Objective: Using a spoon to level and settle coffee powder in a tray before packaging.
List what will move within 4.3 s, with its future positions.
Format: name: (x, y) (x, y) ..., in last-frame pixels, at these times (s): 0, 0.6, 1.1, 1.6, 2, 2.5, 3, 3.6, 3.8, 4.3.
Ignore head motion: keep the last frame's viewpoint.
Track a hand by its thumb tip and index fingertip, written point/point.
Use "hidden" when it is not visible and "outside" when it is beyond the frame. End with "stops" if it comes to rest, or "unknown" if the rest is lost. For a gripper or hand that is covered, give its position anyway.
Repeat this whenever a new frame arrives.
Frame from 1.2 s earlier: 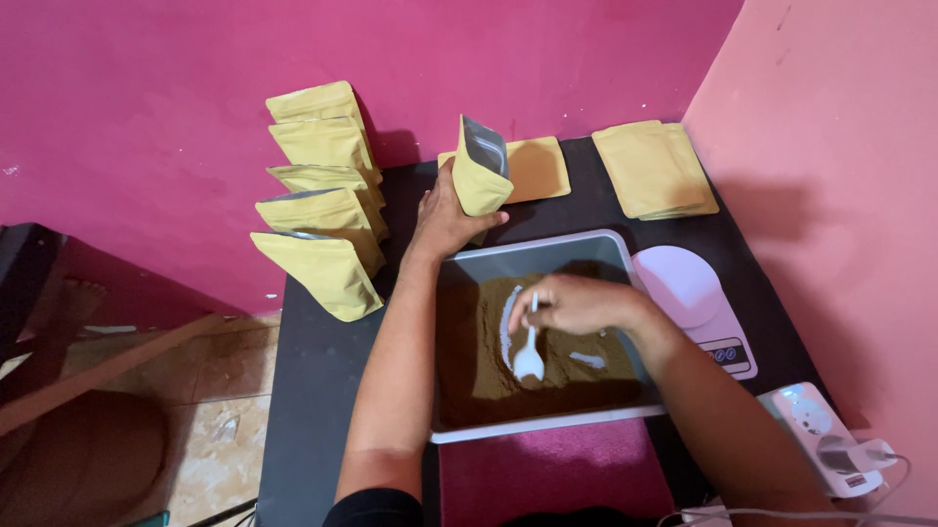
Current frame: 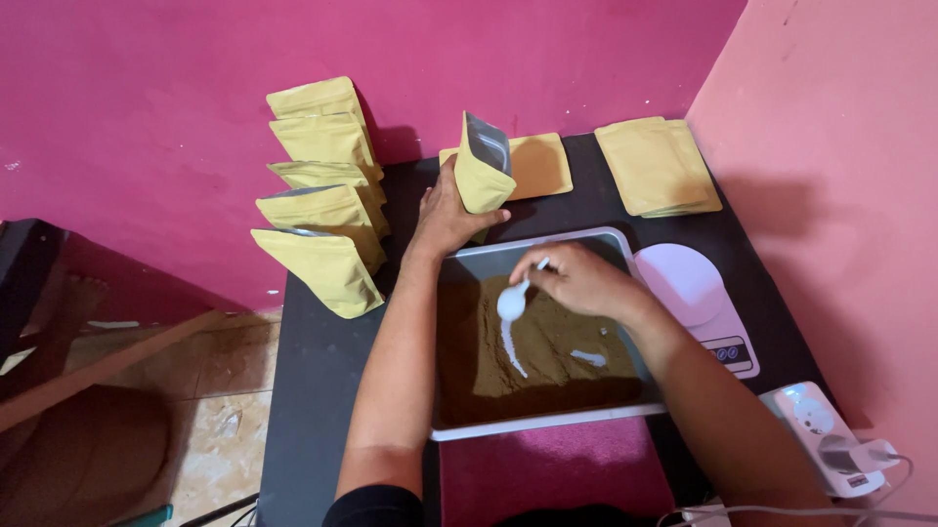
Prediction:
white plastic spoon: (517, 294) (529, 272) (514, 290) (517, 328) (516, 323) (527, 274) (525, 339) (545, 358) (520, 306) (540, 356)
right hand: (526, 275)/(509, 280) (535, 267)/(520, 269) (526, 275)/(508, 279) (521, 296)/(502, 308) (523, 303)/(504, 314) (535, 264)/(524, 267) (526, 308)/(511, 320) (528, 326)/(517, 345) (526, 278)/(511, 282) (529, 317)/(515, 329)

